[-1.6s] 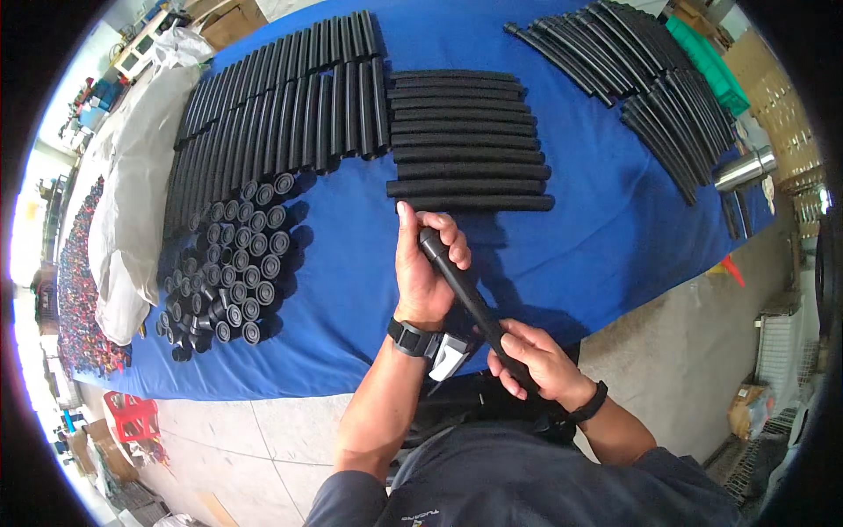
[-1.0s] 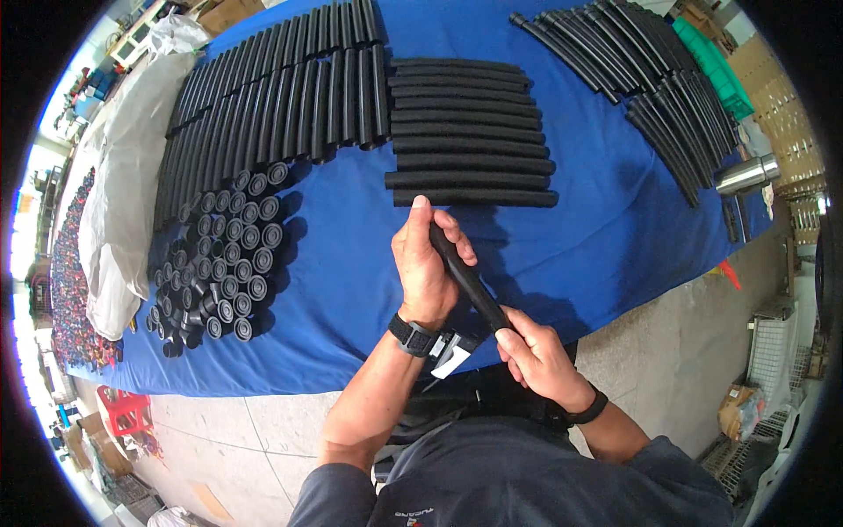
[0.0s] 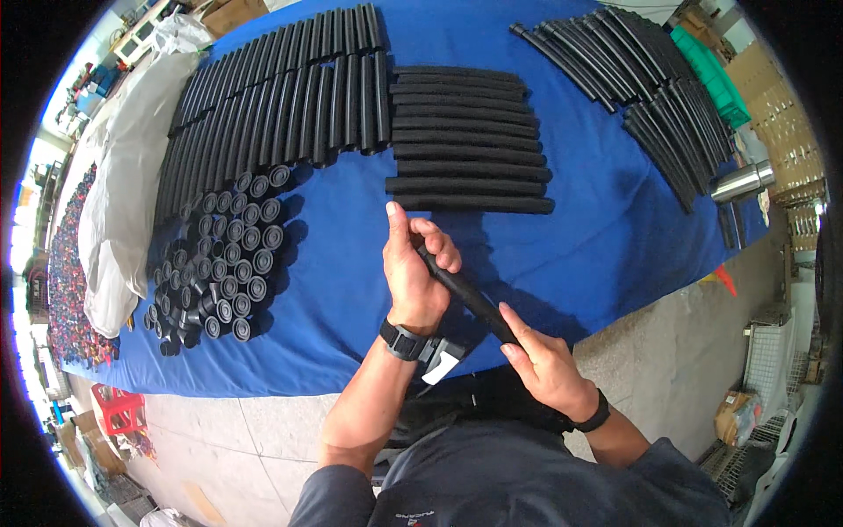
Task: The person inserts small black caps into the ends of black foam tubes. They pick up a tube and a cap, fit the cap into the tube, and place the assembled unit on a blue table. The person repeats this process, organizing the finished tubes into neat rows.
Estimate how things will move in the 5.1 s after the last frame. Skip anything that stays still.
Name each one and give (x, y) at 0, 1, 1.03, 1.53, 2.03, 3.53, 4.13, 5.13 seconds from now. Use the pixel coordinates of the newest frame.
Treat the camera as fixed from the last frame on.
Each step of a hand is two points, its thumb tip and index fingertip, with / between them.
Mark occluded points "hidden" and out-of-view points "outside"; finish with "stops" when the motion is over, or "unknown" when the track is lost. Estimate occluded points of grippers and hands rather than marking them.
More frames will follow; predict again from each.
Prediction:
black foam tube: (477, 303) (494, 295) (497, 294) (496, 310) (495, 301) (505, 300) (509, 294) (514, 304)
small black cap: (420, 245) (433, 237) (438, 236) (430, 238) (428, 238) (436, 230) (439, 225) (453, 239)
left hand: (385, 206)/(425, 232) (408, 201)/(442, 222) (417, 201)/(447, 222) (457, 227)/(451, 236) (450, 215)/(452, 226) (455, 199)/(458, 220) (462, 207)/(463, 222) (487, 242)/(469, 246)
right hand: (507, 348)/(508, 302) (509, 336)/(525, 294) (511, 332)/(529, 291) (521, 347)/(496, 343) (512, 342)/(521, 306) (554, 323)/(526, 314) (541, 330)/(531, 310) (538, 340)/(535, 313)

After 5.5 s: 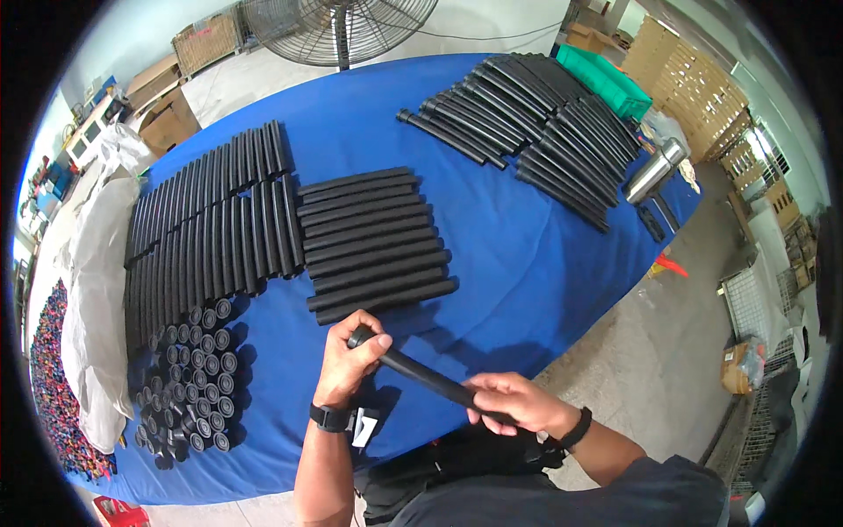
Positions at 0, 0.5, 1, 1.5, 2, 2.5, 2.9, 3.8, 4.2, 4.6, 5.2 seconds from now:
black foam tube: (437, 383) (428, 372) (428, 366) (457, 318) (499, 107) (492, 109) (491, 109) (491, 103) (493, 106) (492, 118) (492, 118)
small black cap: (362, 340) (360, 336) (354, 333) (379, 308) (464, 84) (459, 88) (456, 88) (457, 88) (458, 87) (452, 93) (452, 93)
left hand: (390, 337)/(378, 339) (383, 327)/(377, 338) (376, 325)/(370, 332) (391, 356)/(385, 310) (410, 353)/(408, 324) (408, 356)/(409, 329) (408, 360)/(409, 331) (408, 357)/(409, 331) (410, 359)/(411, 332) (409, 349)/(409, 357) (412, 401)/(410, 393)
right hand: (475, 393)/(456, 392) (459, 404)/(462, 372) (460, 393)/(468, 366) (497, 341)/(502, 319) (517, 124)/(525, 116) (512, 126)/(519, 115) (507, 128)/(516, 116) (507, 120)/(512, 112) (509, 124)/(517, 111) (479, 226)/(476, 191) (442, 334)/(425, 305)

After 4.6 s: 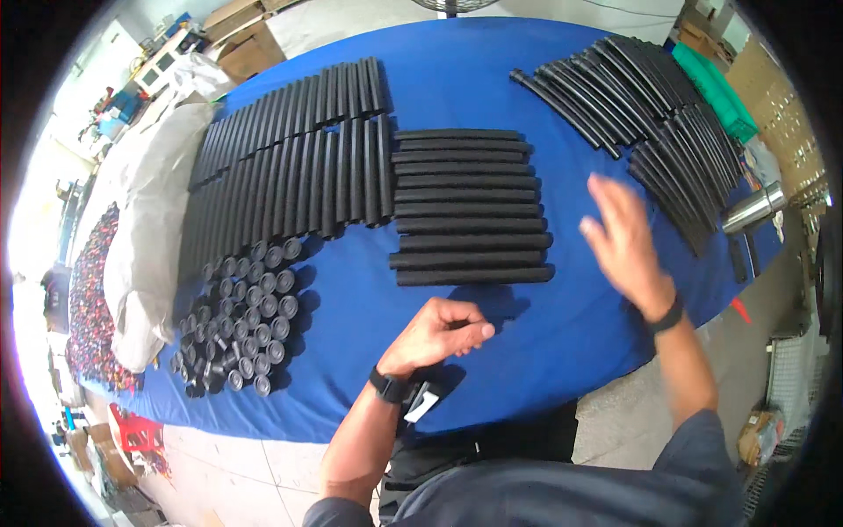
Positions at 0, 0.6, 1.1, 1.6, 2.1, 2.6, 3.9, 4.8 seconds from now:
black foam tube: (474, 277) (470, 288) (466, 333) (473, 331) (528, 377) (534, 383) (552, 348) (533, 363)
small black cap: (292, 248) (292, 248) (291, 252) (301, 252) (471, 400) (474, 382) (498, 361) (480, 372)
left hand: (487, 332)/(485, 339) (477, 389)/(476, 379) (299, 259)/(285, 234) (304, 257)/(300, 235) (496, 391)/(510, 340) (485, 401)/(518, 363) (527, 378)/(548, 328) (507, 384)/(535, 343)
right hand: (589, 218)/(594, 179) (523, 323)/(515, 289) (492, 353)/(497, 332) (494, 352)/(501, 333) (550, 393)/(553, 365) (548, 393)/(557, 365) (593, 324)/(572, 323) (553, 373)/(562, 342)

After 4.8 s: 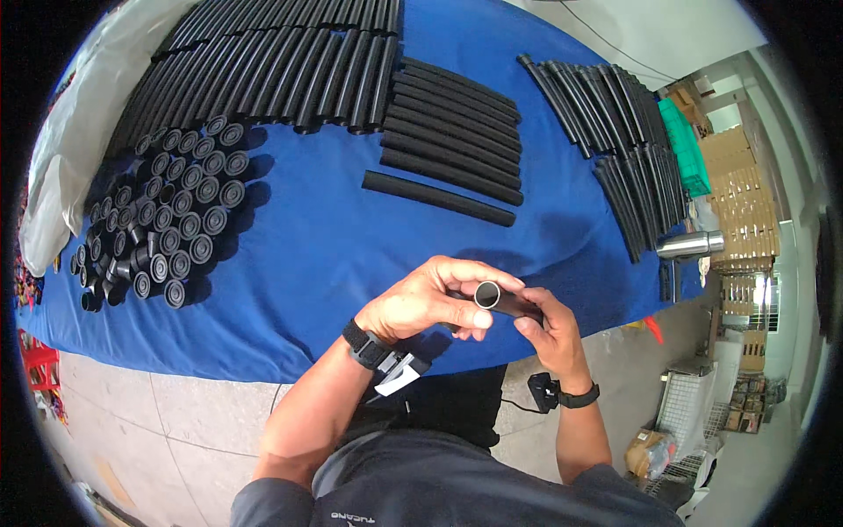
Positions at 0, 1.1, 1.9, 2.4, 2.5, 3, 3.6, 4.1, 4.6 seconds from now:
black foam tube: (514, 304) (515, 313) (515, 303) (513, 303) (512, 304) (503, 315) (441, 318) (437, 317) (443, 308)
small black cap: (456, 306) (448, 325) (460, 264) (464, 259) (462, 262) (423, 238) (402, 239) stops
left hand: (490, 320)/(516, 284) (479, 331)/(517, 293) (442, 225)/(465, 235) (443, 231)/(476, 234) (442, 232)/(474, 234) (400, 205)/(428, 219) (374, 191)/(415, 223) (390, 201)/(407, 238) (371, 193)/(409, 209)
right hand: (511, 327)/(522, 298) (518, 334)/(519, 302) (512, 322)/(507, 314) (510, 321)/(504, 313) (510, 321)/(504, 313) (506, 336)/(490, 318) (458, 351)/(436, 342) (450, 354)/(438, 324) (454, 355)/(459, 316)

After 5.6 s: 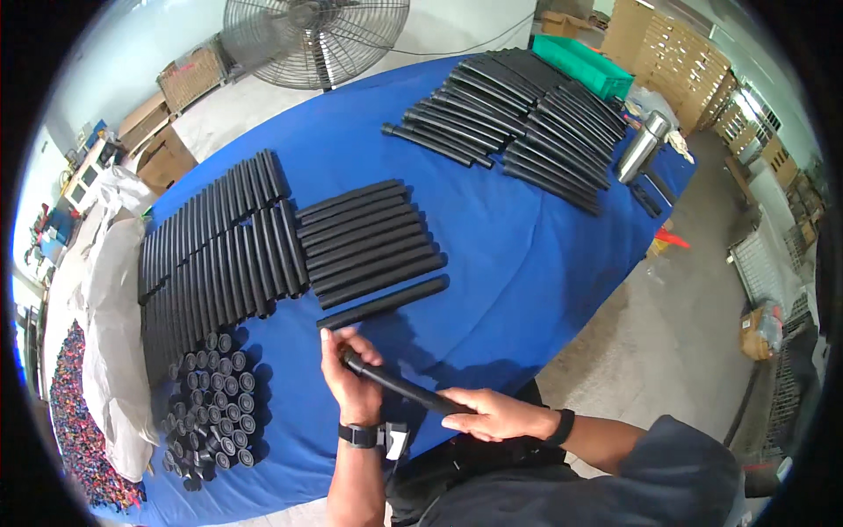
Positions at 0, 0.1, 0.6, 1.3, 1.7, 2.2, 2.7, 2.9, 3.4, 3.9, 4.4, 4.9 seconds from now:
black foam tube: (410, 390) (430, 388) (410, 395) (403, 402) (405, 406) (402, 403) (402, 394) (406, 383) (416, 387) (420, 387) (419, 374) (454, 215)
small black cap: (349, 357) (371, 360) (335, 372) (319, 384) (324, 384) (321, 384) (326, 366) (342, 358) (340, 361) (348, 360) (350, 356) (387, 213)
left hand: (324, 331)/(352, 334) (371, 336)/(377, 340) (397, 366)/(390, 360) (396, 362)/(393, 358) (395, 359)/(391, 358) (393, 360)/(390, 356) (388, 366)/(382, 356) (387, 362)/(377, 356) (377, 366)/(369, 359) (380, 364)/(373, 356) (379, 359)/(372, 352) (385, 366)/(380, 320)
right hand: (446, 423)/(431, 400) (459, 415)/(445, 392) (480, 394)/(462, 387) (481, 393)/(463, 387) (484, 385)/(465, 396) (480, 393)/(466, 394) (478, 398)/(460, 411) (463, 400)/(457, 386) (477, 398)/(462, 406) (470, 400)/(466, 410) (466, 396)/(469, 382) (505, 237)/(510, 219)

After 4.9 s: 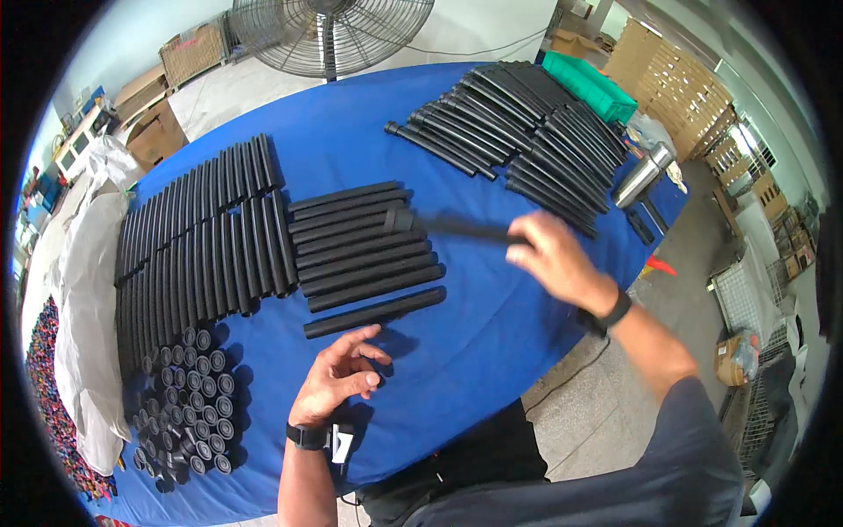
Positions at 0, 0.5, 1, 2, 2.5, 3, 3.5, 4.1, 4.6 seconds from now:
black foam tube: (468, 229) (485, 120) (477, 120) (482, 127) stops
small black cap: (399, 220) (447, 100) stops
black foam tube: (375, 312) (375, 312) (375, 312) (375, 312) (373, 336) (394, 373) (392, 375) (453, 342) (461, 369)
small black cap: (225, 383) (225, 383) (225, 383) (225, 383) (225, 383) (229, 385) (252, 386) (398, 369) (396, 398)
left hand: (378, 378)/(375, 330) (383, 379)/(385, 341) (385, 380)/(388, 344) (367, 355)/(378, 363) (363, 395)/(362, 398) (240, 393)/(222, 383) (263, 389)/(251, 369) (416, 341)/(422, 310) (421, 396)/(450, 357)
right hand: (511, 255)/(518, 237) (502, 140)/(509, 130) (502, 139)/(505, 129) (439, 253)/(435, 232) (415, 342)/(400, 304) (434, 384)/(437, 367) (434, 387)/(437, 368) (489, 361)/(489, 343) (475, 381)/(479, 350)

